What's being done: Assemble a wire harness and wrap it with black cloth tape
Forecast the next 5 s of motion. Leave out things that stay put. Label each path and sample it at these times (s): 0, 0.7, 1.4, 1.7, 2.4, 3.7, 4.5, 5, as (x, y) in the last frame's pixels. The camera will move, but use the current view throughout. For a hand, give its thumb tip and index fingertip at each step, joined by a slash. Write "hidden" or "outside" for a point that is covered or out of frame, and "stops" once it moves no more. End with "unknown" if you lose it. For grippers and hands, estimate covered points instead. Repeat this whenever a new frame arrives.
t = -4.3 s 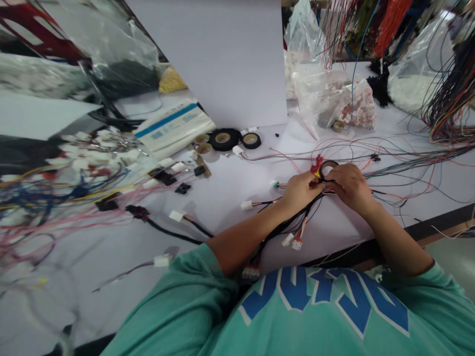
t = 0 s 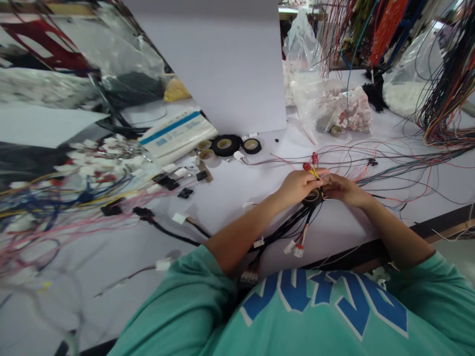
wire harness with connectors: (312, 203) (311, 206) (316, 204) (316, 203) (318, 200) (319, 204) (326, 198) (326, 198)
black cloth tape roll: (313, 197) (318, 204) (327, 181) hidden hidden (335, 207) (335, 197) (334, 192)
left hand: (319, 182)/(326, 184) (320, 186)/(311, 199) (315, 196)/(320, 200) (321, 191)/(323, 195) (331, 190)/(327, 193) (329, 197)/(321, 201) (324, 196)/(323, 200) (327, 198)/(322, 201)
right hand: (323, 197)/(317, 188) (328, 197)/(320, 187) (329, 190)/(323, 191) (324, 190)/(321, 188) (323, 198)/(325, 194) (318, 189)/(331, 193) (336, 200)/(330, 195) (337, 199)/(326, 195)

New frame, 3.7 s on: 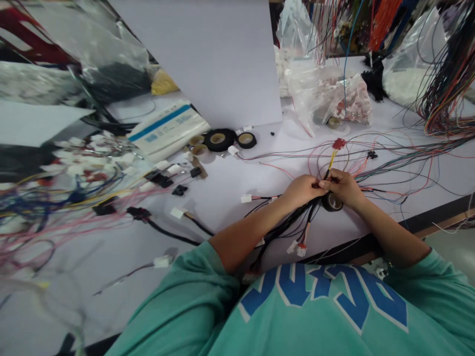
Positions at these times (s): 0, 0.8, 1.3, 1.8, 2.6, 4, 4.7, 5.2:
black cloth tape roll: (333, 201) (333, 191) (331, 185) (325, 177) hidden (304, 188) (329, 202) hidden
left hand: (327, 191)/(319, 195) (322, 189)/(321, 194) (325, 192)/(320, 195) (321, 194)/(319, 193) (332, 194)/(330, 198) (317, 191)/(318, 192) (323, 191)/(325, 195) (318, 190)/(321, 195)
right hand: (316, 183)/(328, 186) (334, 193)/(328, 188) (335, 192)/(324, 189) (328, 187)/(320, 187) (324, 187)/(319, 190) (323, 199)/(316, 190) (331, 215)/(327, 201) (329, 196)/(329, 191)

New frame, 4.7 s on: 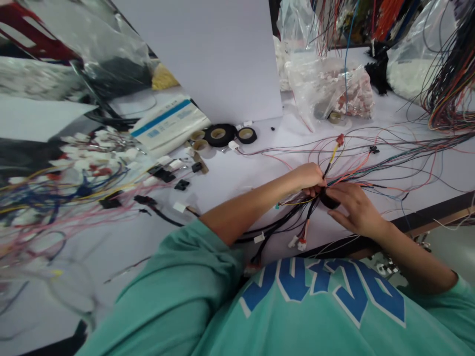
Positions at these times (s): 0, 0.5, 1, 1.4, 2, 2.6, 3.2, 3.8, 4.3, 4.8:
wire harness with connectors: (318, 193) (322, 189) (325, 186) (325, 184) (322, 185) (316, 181) (318, 184) (318, 187) stops
black cloth tape roll: (330, 198) hidden hidden hidden hidden (336, 219) (348, 204) (350, 199) stops
left hand: (323, 187)/(326, 191) (319, 186)/(322, 191) (326, 188)/(321, 190) (319, 189)/(322, 188) (323, 181)/(323, 187) (320, 176)/(321, 179) (317, 186)/(316, 189) (312, 210)/(318, 199) (307, 209)/(314, 197) (306, 208)/(312, 195)
right hand: (331, 210)/(327, 196) (330, 192)/(329, 187) (331, 187)/(328, 182) (328, 186)/(330, 188) (324, 193)/(326, 200) (334, 234)/(319, 230) (343, 203)/(341, 194) (333, 177)/(333, 178) (391, 138)/(394, 135) (374, 148)/(377, 155)

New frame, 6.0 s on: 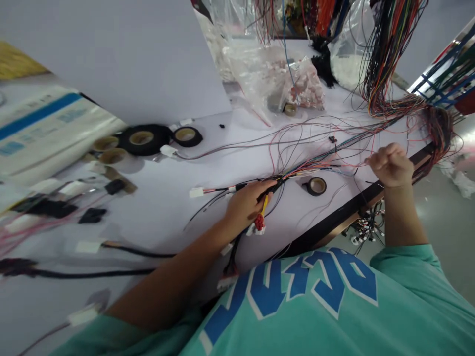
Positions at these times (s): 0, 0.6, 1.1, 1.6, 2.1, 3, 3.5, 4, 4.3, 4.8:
left hand: (270, 193)/(277, 184) (271, 191)/(277, 181) (270, 191)/(277, 180) (270, 193)/(276, 182) (270, 193)/(277, 181) (270, 194)/(279, 183) (270, 194)/(279, 183) (270, 191)/(278, 180) (268, 189)/(275, 176) (352, 188)/(345, 171)
right hand: (389, 149)/(373, 155) (351, 204)/(331, 196) (367, 180)/(363, 177) (366, 166)/(359, 165) (360, 170)/(354, 159) (341, 132)/(344, 134) (327, 144)/(333, 139) (340, 125)/(340, 125) (348, 137)/(339, 125) (319, 120)/(326, 122)

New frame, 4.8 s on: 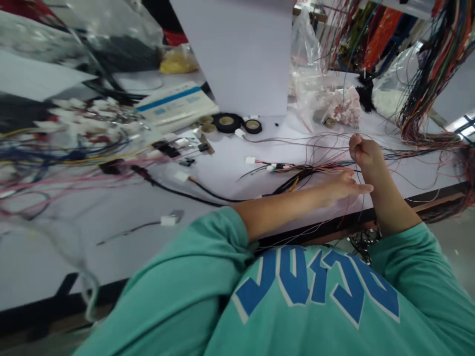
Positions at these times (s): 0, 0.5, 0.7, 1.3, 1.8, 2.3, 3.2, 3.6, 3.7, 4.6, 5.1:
wire harness with connectors: (308, 172) (308, 172) (308, 172) (305, 174) (304, 171) (303, 171) (295, 178) stops
thin wire lead with white connector: (240, 133) (240, 133) (240, 133) (240, 133) (238, 132) (261, 154) (269, 159) (274, 158) (274, 155) (274, 159) (273, 159)
left hand: (372, 191)/(367, 179) (304, 220)/(309, 222) (292, 234)/(289, 237) (275, 175)/(276, 170) (282, 173)/(284, 173) (274, 170)/(276, 157) (282, 168)/(279, 167) (280, 171)/(276, 164) (280, 171)/(276, 165) (278, 168)/(278, 162) (277, 166)/(277, 164)

